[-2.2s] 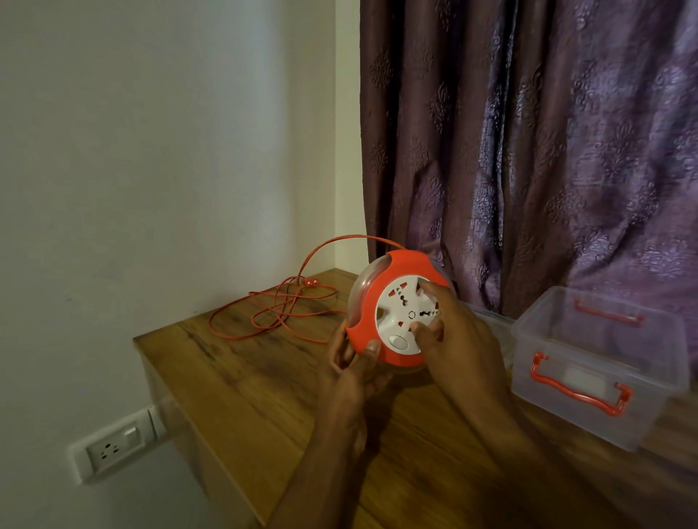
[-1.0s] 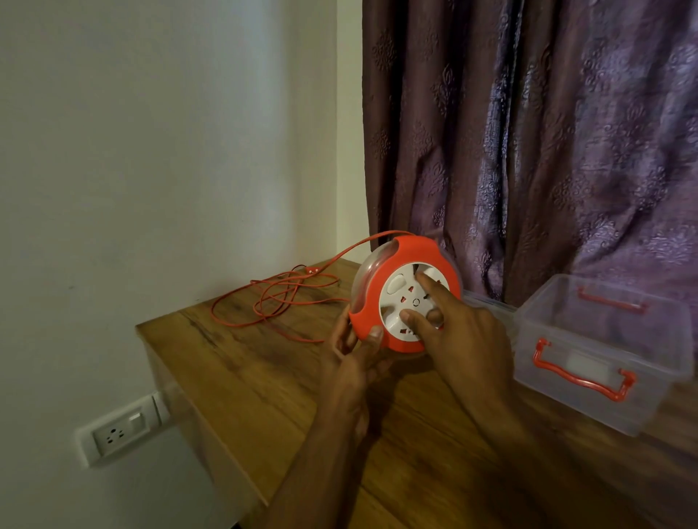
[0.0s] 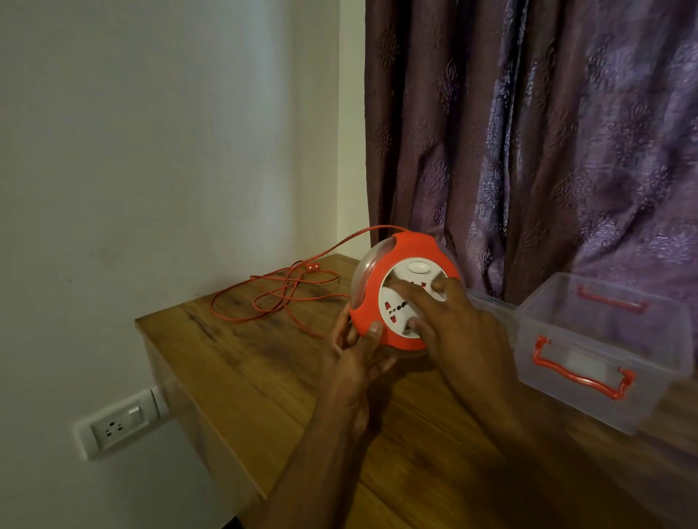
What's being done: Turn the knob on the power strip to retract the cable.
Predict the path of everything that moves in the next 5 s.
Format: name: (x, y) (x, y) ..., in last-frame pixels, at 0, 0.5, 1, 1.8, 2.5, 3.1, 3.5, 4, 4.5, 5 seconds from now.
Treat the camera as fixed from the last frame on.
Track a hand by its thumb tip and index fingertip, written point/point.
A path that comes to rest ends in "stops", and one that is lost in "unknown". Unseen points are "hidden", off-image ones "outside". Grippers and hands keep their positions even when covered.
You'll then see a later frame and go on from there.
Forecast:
right hand: (408, 322)/(399, 274) (408, 308)/(418, 260) (397, 308)/(423, 260) (414, 304)/(413, 259) (406, 316)/(397, 274) (411, 294)/(423, 264) (401, 298)/(424, 268) (409, 318)/(392, 270) (400, 315)/(405, 265) (400, 305)/(422, 264)

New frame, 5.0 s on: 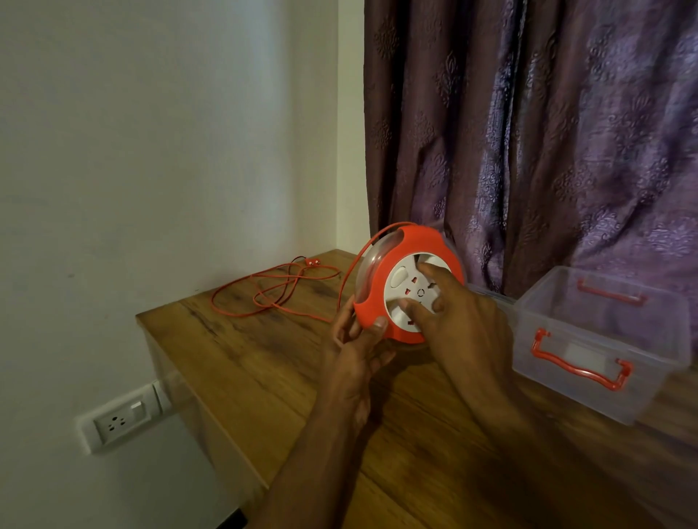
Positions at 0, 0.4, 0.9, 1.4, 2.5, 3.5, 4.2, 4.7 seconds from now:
left hand: (390, 319)/(371, 293) (384, 317)/(365, 292) (377, 314)/(356, 292) (385, 315)/(362, 290) (381, 314)/(362, 292) (388, 316)/(369, 290) (381, 314)/(360, 291) (380, 316)/(359, 293)
right hand: (400, 298)/(422, 257) (406, 293)/(420, 261) (404, 319)/(381, 272) (403, 308)/(402, 259) (411, 321)/(387, 279) (402, 296)/(425, 262) (406, 320)/(384, 282) (406, 325)/(384, 284)

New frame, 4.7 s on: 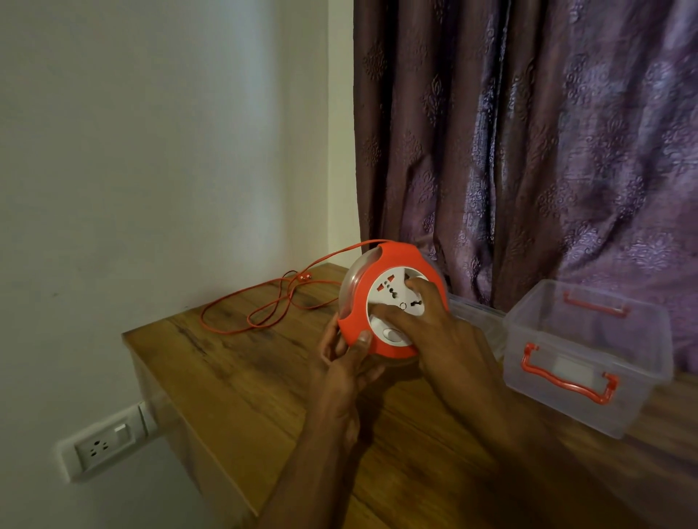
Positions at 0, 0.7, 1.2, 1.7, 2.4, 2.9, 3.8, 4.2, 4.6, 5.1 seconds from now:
left hand: (371, 333)/(350, 309) (378, 332)/(358, 308) (368, 332)/(347, 308) (374, 333)/(353, 310) (375, 331)/(356, 307) (365, 328)/(346, 308) (376, 333)/(357, 309) (383, 331)/(366, 305) (377, 331)/(361, 304) (373, 330)/(353, 305)
right hand: (397, 341)/(374, 301) (391, 317)/(408, 275) (400, 322)/(383, 283) (399, 343)/(376, 305) (393, 314)/(416, 273) (400, 340)/(371, 298) (390, 326)/(396, 278) (389, 315)/(420, 280) (401, 315)/(413, 279) (404, 339)/(378, 297)

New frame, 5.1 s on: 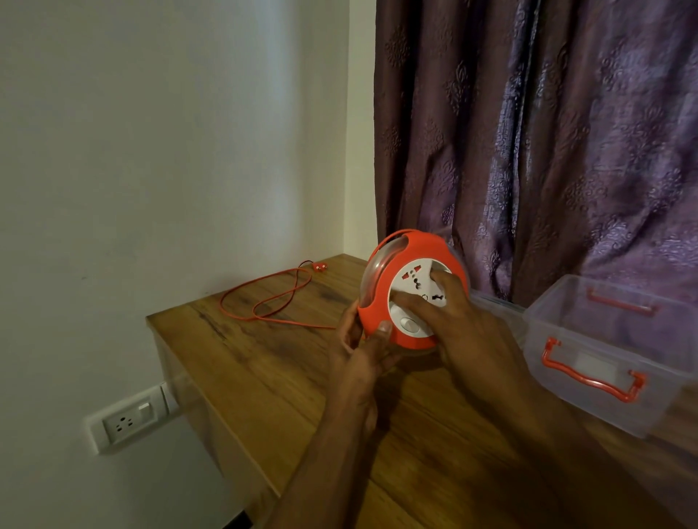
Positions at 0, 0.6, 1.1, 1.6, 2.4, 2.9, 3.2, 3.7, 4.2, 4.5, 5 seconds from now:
round orange and white power strip reel: (414, 290) (416, 292) (417, 293) (409, 290) (416, 292) (420, 278) (412, 255) (417, 248) (418, 237) (413, 243) (410, 244)
left hand: (392, 319)/(372, 295) (394, 321)/(372, 295) (394, 321)/(374, 297) (387, 316)/(361, 295) (391, 323)/(367, 299) (394, 309)/(374, 287) (386, 283)/(369, 263) (401, 274)/(377, 259) (404, 265)/(382, 245) (400, 269)/(379, 248) (395, 271)/(376, 251)
right hand: (423, 329)/(397, 287) (415, 321)/(408, 278) (412, 303)/(428, 268) (420, 310)/(422, 266) (414, 323)/(410, 275) (403, 288)/(434, 251) (409, 267)/(428, 230) (409, 266)/(429, 223) (408, 246)/(435, 213) (410, 250)/(433, 221) (414, 266)/(422, 219)

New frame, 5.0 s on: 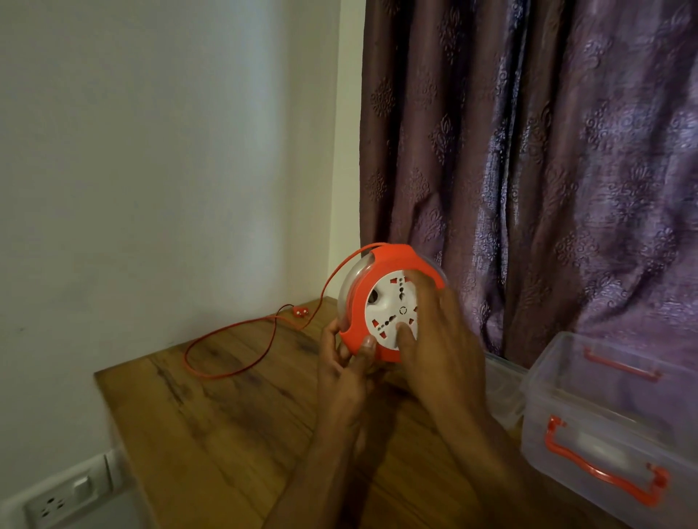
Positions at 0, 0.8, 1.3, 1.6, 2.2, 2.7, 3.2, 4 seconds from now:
round orange and white power strip reel: (394, 303) (420, 282) (412, 301) (407, 299) (404, 302) (406, 303) (403, 300) (402, 306)
left hand: (377, 334)/(355, 311) (370, 287)/(370, 285) (366, 299)/(367, 296) (361, 297)/(363, 294) (357, 297)/(358, 298) stops
right hand: (398, 328)/(406, 276) (416, 312)/(404, 263) (394, 310)/(420, 267) (405, 303)/(425, 270) (388, 344)/(383, 291) (388, 323)/(407, 272) (402, 301)/(422, 272) (401, 328)/(391, 280)

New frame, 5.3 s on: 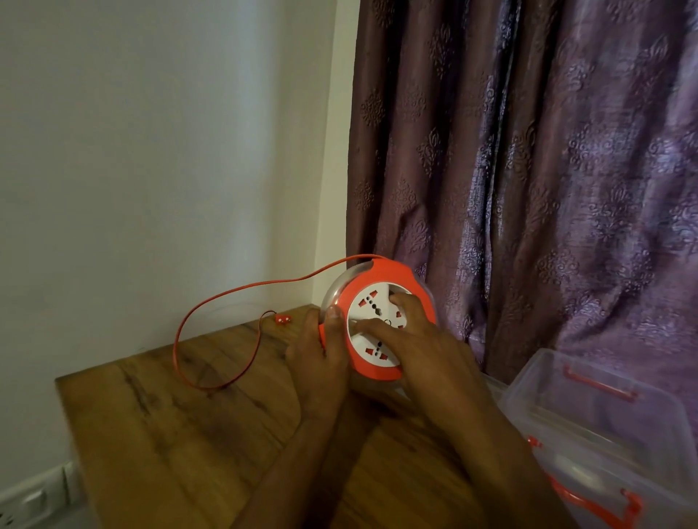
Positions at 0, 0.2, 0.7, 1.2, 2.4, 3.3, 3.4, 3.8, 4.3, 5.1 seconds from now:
round orange and white power strip reel: (380, 320) (379, 321) (392, 328) (377, 323) (391, 332) (380, 326) (381, 327) (392, 335) (382, 326) (384, 331)
left hand: (333, 307)/(335, 309) (331, 304)/(337, 313) (348, 314)/(349, 312) (330, 310)/(329, 310) (347, 314)/(349, 313) (338, 313)/(341, 316) (340, 313)/(341, 315) (352, 310)/(351, 313) (339, 310)/(341, 319) (343, 314)/(345, 319)
right hand: (361, 366)/(356, 315) (372, 356)/(367, 302) (374, 327)/(411, 297) (366, 370)/(357, 318) (376, 325)/(414, 304) (379, 351)/(373, 303) (374, 352)/(376, 300) (373, 332)/(411, 307) (397, 333)/(406, 299) (366, 344)/(395, 298)

